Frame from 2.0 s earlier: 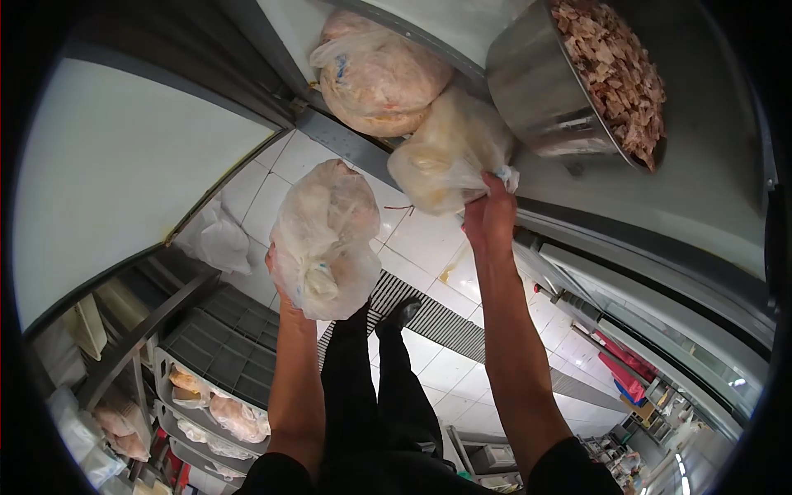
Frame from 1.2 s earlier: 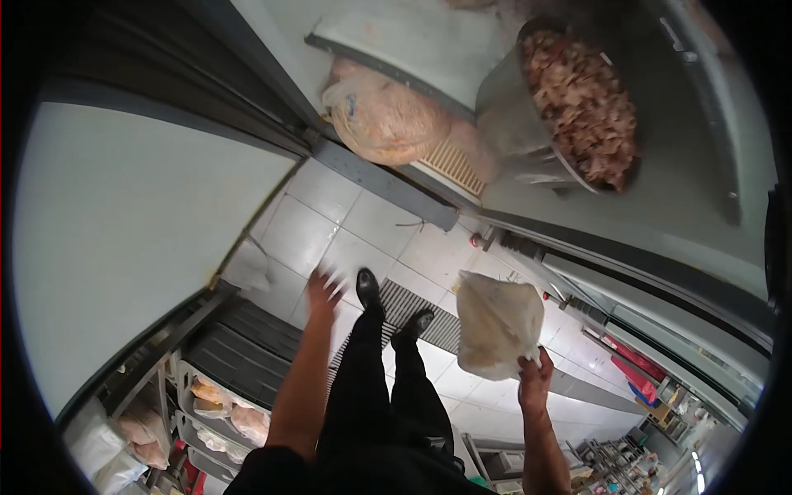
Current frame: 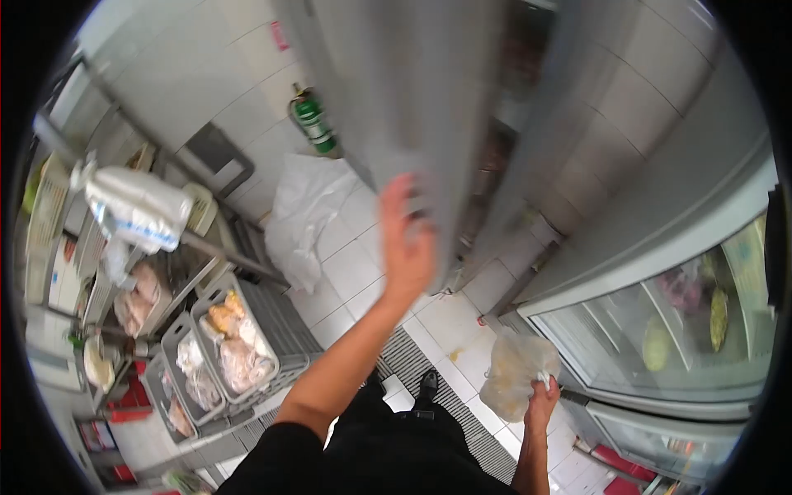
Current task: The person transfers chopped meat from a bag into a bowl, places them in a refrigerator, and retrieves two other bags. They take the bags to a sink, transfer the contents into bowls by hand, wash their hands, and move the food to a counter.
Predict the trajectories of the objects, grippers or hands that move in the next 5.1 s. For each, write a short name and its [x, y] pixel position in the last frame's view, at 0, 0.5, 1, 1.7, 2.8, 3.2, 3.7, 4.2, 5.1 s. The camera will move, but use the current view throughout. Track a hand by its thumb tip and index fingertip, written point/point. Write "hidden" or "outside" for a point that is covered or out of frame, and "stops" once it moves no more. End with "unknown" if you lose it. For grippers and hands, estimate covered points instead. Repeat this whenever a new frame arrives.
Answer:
plastic bag of pale yellow meat: [519, 374] [462, 379] [271, 407] [167, 425] [117, 426] [95, 394] [94, 346] stops
steel refrigerator door: [394, 118] [112, 324] stops
left hand: [422, 222]/[401, 179] [346, 326]/[348, 302] outside outside outside [160, 487]/[164, 488] [126, 446]/[128, 447] [107, 426]/[109, 426] [95, 406]/[96, 407]
right hand: [536, 378]/[537, 371] [467, 391]/[468, 375] [251, 415]/[252, 400] [146, 427]/[145, 423] [100, 422]/[99, 419] [80, 389]/[79, 387] [82, 342]/[83, 341] [89, 373]/[90, 375] [92, 385]/[93, 385]

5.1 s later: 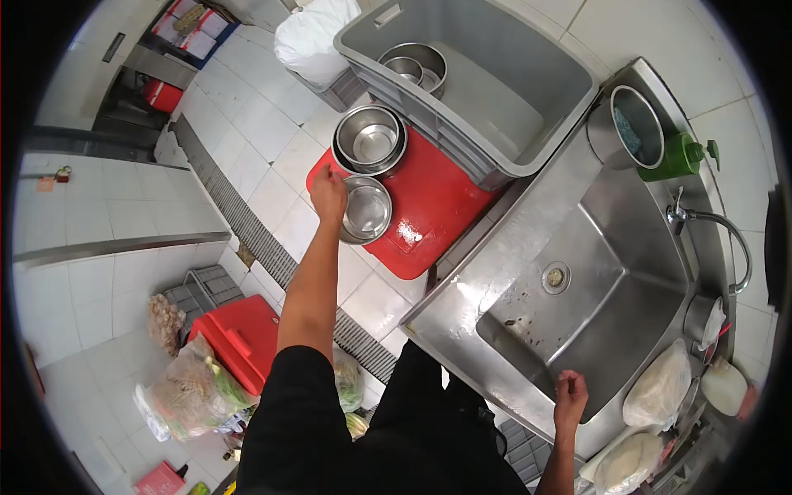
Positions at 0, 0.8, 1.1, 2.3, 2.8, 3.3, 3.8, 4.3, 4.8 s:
plastic bag of pale yellow meat: [658, 386] [658, 386] [658, 386] [658, 386] [655, 384] [635, 397] [619, 412] [625, 407] [625, 405]
large stainless steel bowl: [369, 136] [350, 122] [414, 193] [285, 116] [601, 287] [704, 414] [686, 398] [686, 415] [686, 415]
left hand: [336, 171]/[328, 163] [339, 146]/[337, 140] [382, 198]/[382, 185] [260, 147]/[253, 152] [541, 262]/[540, 230] [703, 397]/[708, 388] [685, 381]/[687, 370] [625, 444]/[629, 434] [633, 436]/[628, 435]
right hand: [562, 374]/[562, 374] [547, 366]/[547, 365] [542, 363]/[543, 361] [563, 405]/[564, 403] [665, 412]/[675, 410] [631, 438]/[634, 435] [619, 455]/[620, 451] [625, 453]/[631, 446] [633, 444]/[637, 437]

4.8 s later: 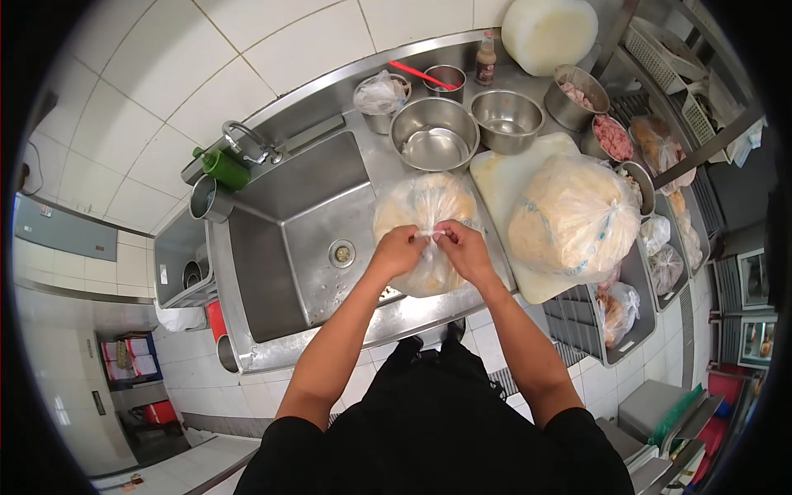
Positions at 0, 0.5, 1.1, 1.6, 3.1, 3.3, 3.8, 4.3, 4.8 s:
plastic bag of pale yellow meat: [426, 229] [430, 228] [442, 230] [440, 245] [444, 251] [444, 246] stops
left hand: [422, 235]/[419, 243] [384, 193]/[389, 194] [408, 178]/[410, 177] [419, 223]/[428, 216] [436, 249]/[435, 244] [424, 212]/[427, 202] [445, 222]/[444, 216] [455, 204]/[452, 194] [427, 192]/[427, 196]
right hand: [435, 237]/[437, 226] [438, 234]/[436, 216] [497, 207]/[492, 190] [464, 216]/[456, 208] [489, 281]/[487, 272] [484, 297]/[480, 286] [472, 229]/[474, 226] [488, 201]/[493, 200] [483, 201]/[485, 193]

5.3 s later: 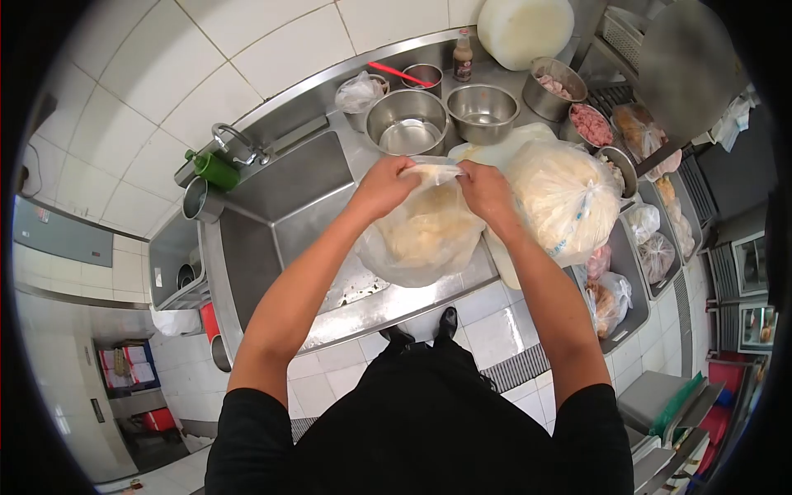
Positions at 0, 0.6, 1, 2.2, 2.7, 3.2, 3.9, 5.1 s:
plastic bag of pale yellow meat: [421, 230] [421, 223] [421, 223] [421, 214] [434, 224] [432, 222] [418, 221] [429, 220]
thin empty plastic bag: [431, 186] [430, 121] [452, 116] [664, 479] outside hidden hidden hidden
left hand: [415, 169]/[417, 176] [430, 67]/[436, 72] [425, 147]/[415, 127] [383, 204]/[386, 198] [432, 232]/[427, 220] [405, 219]/[405, 208] [431, 218]/[428, 205] [429, 199]/[422, 192]
right hand: [461, 173]/[459, 166] [459, 88]/[459, 90] [444, 129]/[447, 109] [667, 484]/[675, 491] outside [568, 343]/[568, 337] [442, 203]/[443, 202] [432, 121]/[437, 118]

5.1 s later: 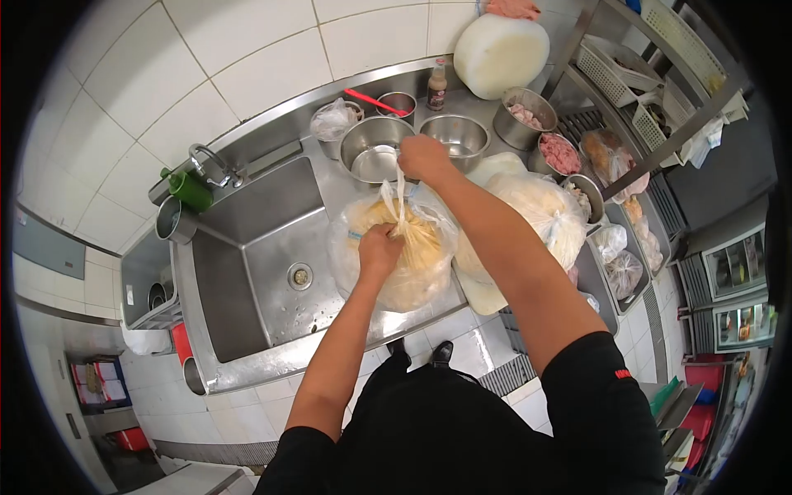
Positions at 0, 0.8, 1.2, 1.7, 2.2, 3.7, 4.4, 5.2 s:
left hand: [400, 231]/[393, 223] [376, 207]/[375, 205] [360, 194]/[355, 189] [346, 254]/[334, 242] [349, 200]/[327, 191] [374, 244]/[363, 218] [360, 223]/[358, 198] [367, 250]/[351, 242]
right hand: [405, 155]/[409, 151] [417, 243]/[416, 239] [425, 256]/[425, 248] [461, 282]/[471, 273] [404, 233]/[397, 230] [396, 232]/[395, 209] [389, 235]/[390, 204] [398, 221]/[393, 207]

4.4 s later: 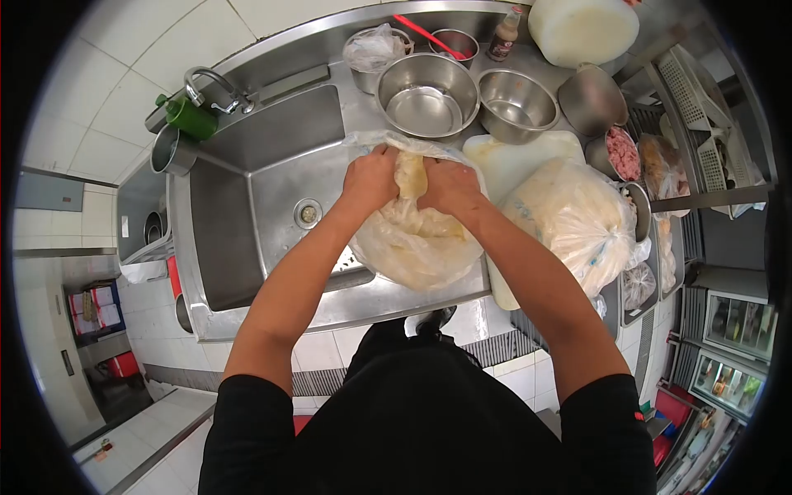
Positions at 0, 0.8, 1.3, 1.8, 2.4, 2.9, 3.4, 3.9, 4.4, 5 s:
plastic bag of pale yellow meat: [416, 220] [423, 222] [408, 216] [414, 219] [413, 221] [418, 230] [438, 270] stops
clump of pale meat pieces: hidden [421, 187] [404, 185] [410, 192] [415, 193] [440, 205] [454, 207] [468, 193] [493, 34] [429, 94]
left hand: [390, 180]/[393, 149] [394, 218]/[376, 203] [392, 175]/[377, 169] [394, 173]/[385, 169] [405, 178]/[397, 169] [435, 183]/[421, 174] [464, 183]/[445, 164] [493, 185]/[461, 122] outside [418, 59]/[419, 51]
right hand: [424, 203]/[431, 164] [439, 191]/[434, 169] [397, 183]/[403, 163] [408, 182]/[410, 163] [407, 185]/[414, 171] [435, 184]/[431, 177] [448, 171]/[437, 162] [464, 152]/[447, 142] outside [446, 73]/[448, 80]

